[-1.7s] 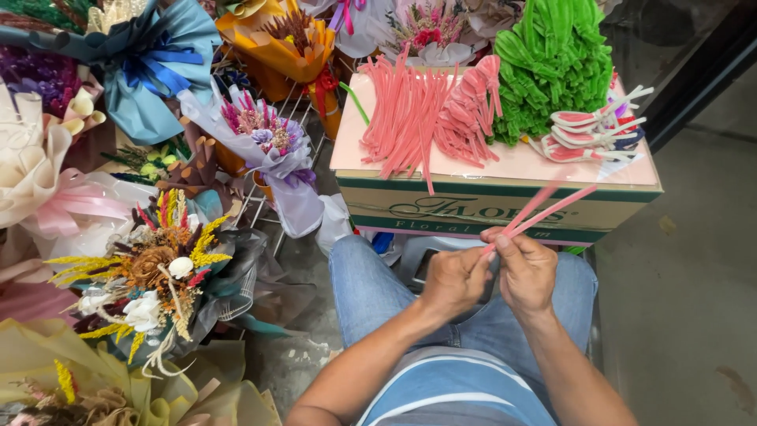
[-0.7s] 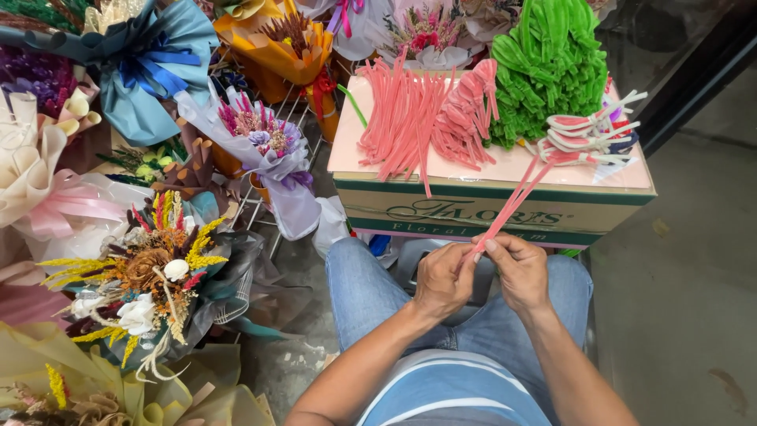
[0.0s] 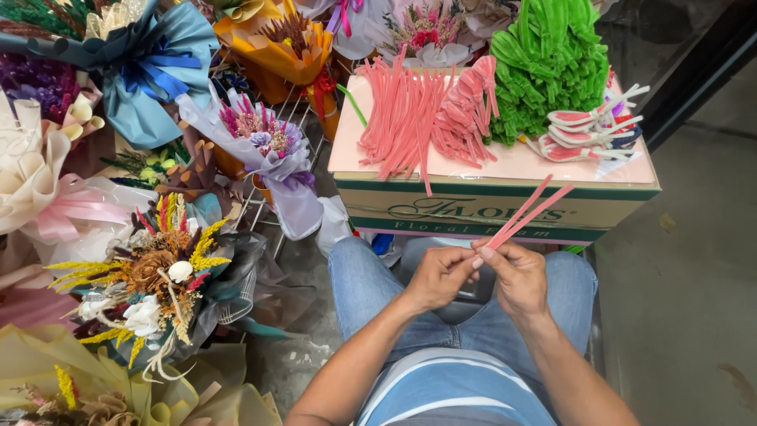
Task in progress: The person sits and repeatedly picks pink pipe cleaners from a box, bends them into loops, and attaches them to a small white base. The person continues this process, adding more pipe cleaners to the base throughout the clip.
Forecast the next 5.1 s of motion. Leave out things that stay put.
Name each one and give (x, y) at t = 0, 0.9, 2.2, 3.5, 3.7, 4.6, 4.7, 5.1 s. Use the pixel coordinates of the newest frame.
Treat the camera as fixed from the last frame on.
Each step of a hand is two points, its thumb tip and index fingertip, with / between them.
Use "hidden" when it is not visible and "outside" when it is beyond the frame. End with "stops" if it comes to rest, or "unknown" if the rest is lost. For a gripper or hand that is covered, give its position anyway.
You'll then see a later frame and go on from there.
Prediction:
twisted bundle of pink pipe cleaners: (486, 248) (463, 246) (481, 261) (487, 249) (488, 240) (486, 243) (490, 243) (491, 238)
left hand: (481, 261)/(485, 260) (461, 248)/(467, 250) (475, 262)/(480, 268) (487, 256)/(492, 252) (488, 259)/(493, 258) (485, 248)/(491, 247) (489, 255)/(492, 252) (484, 250)/(489, 249)
right hand: (481, 249)/(479, 253) (471, 250)/(470, 251) (481, 263)/(473, 245) (490, 239)/(493, 250) (485, 235)/(495, 250) (479, 229)/(476, 236) (485, 229)/(481, 237) (496, 221)/(483, 233)

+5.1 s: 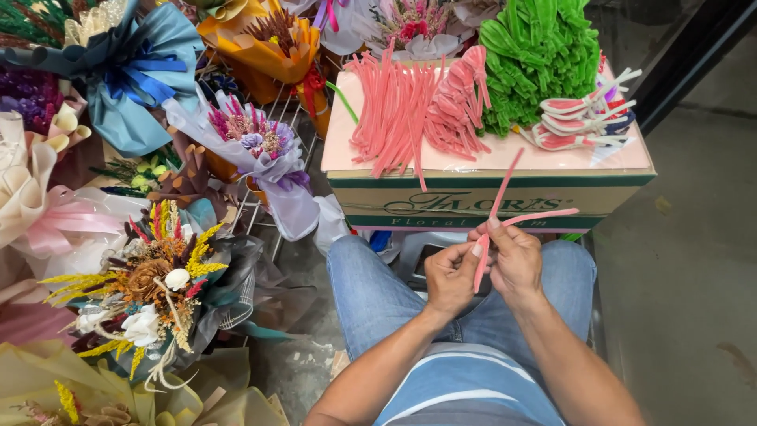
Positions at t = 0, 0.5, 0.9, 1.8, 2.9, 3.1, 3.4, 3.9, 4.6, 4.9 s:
twisted bundle of pink pipe cleaners: (487, 233) (473, 236) (477, 237) (481, 237) (483, 243) (483, 248) (476, 243) (474, 241) (478, 243) (478, 247)
left hand: (481, 245)/(486, 244) (475, 242)/(477, 236) (477, 250)/(480, 238) (474, 254)/(469, 250) (469, 253)/(474, 252) (473, 262)/(476, 262) (474, 264)/(472, 262) (457, 253)/(458, 253) (471, 259)/(475, 254) (472, 254)/(474, 251)
right hand: (492, 216)/(480, 228) (473, 250)/(468, 239) (481, 253)/(476, 249) (478, 251)/(480, 242) (481, 247)/(478, 248) (478, 253)/(475, 254) (471, 249)/(468, 240) (489, 252)/(483, 255) (479, 256)/(477, 257) (476, 251)/(474, 250)

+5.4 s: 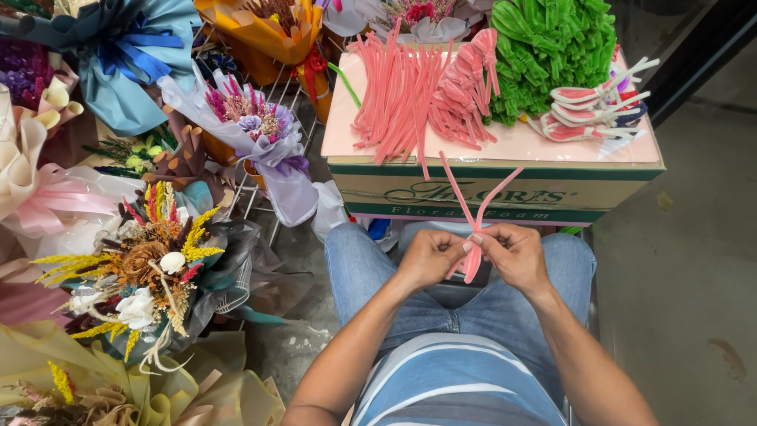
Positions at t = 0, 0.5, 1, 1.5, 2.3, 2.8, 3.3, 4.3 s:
twisted bundle of pink pipe cleaners: (475, 234) (476, 234) (485, 224) (462, 211) (461, 222) (461, 215) (465, 217) (472, 214)
left hand: (466, 246)/(467, 248) (467, 248)/(471, 252) (475, 249)/(473, 265) (454, 236)/(459, 254) (469, 222)/(468, 224) (467, 212)/(467, 220) (469, 213)/(469, 220) (469, 217)/(468, 213)
right hand: (475, 235)/(474, 236) (473, 237)/(473, 235) (482, 219)/(479, 230) (474, 225)/(469, 216) (474, 233)/(465, 231) (474, 233)/(469, 240) (480, 229)/(474, 230) (484, 228)/(476, 232)

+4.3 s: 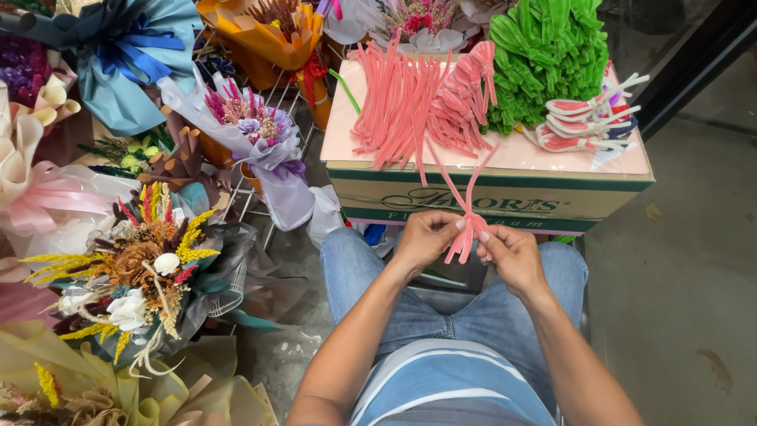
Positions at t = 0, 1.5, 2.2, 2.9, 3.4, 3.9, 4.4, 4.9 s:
twisted bundle of pink pipe cleaners: (470, 219) (472, 224) (463, 224) (466, 217) (460, 214) (462, 216) (457, 212) (455, 211)
left hand: (466, 222)/(466, 218) (474, 230)/(473, 227) (471, 221)/(471, 232) (473, 214)/(472, 224) (469, 211)/(470, 218) (471, 214)/(474, 217) (464, 208)/(466, 222) (459, 208)/(462, 224)
right hand: (480, 233)/(473, 237) (482, 236)/(474, 240) (473, 242)/(464, 243) (471, 248)/(469, 239) (477, 255)/(478, 238) (485, 243)/(480, 238) (476, 247)/(476, 239) (476, 242)/(476, 234)

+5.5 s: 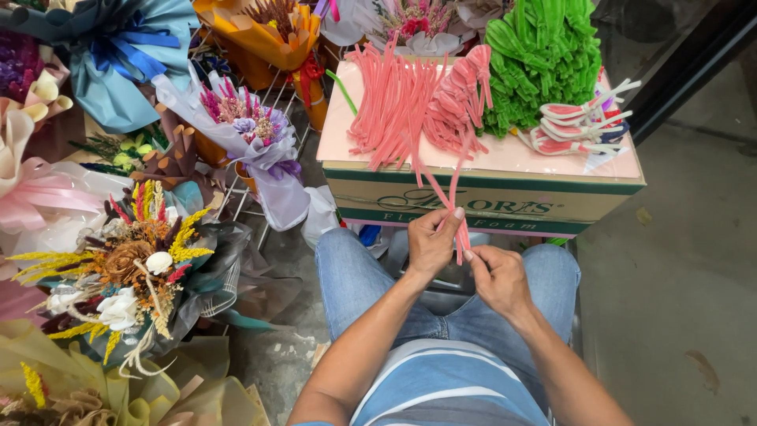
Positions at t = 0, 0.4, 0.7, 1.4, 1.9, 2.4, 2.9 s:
left hand: (458, 212)/(461, 219) (467, 216)/(468, 233) (463, 221)/(463, 223) (465, 224)/(466, 233) (462, 216)/(460, 221) (467, 222)/(466, 223) (464, 223)/(467, 228)
right hand: (467, 252)/(463, 259) (470, 231)/(469, 227) (474, 235)/(468, 233) (472, 235)/(467, 230) (462, 237)/(457, 234) (468, 233)/(462, 232) (466, 236)/(464, 234)

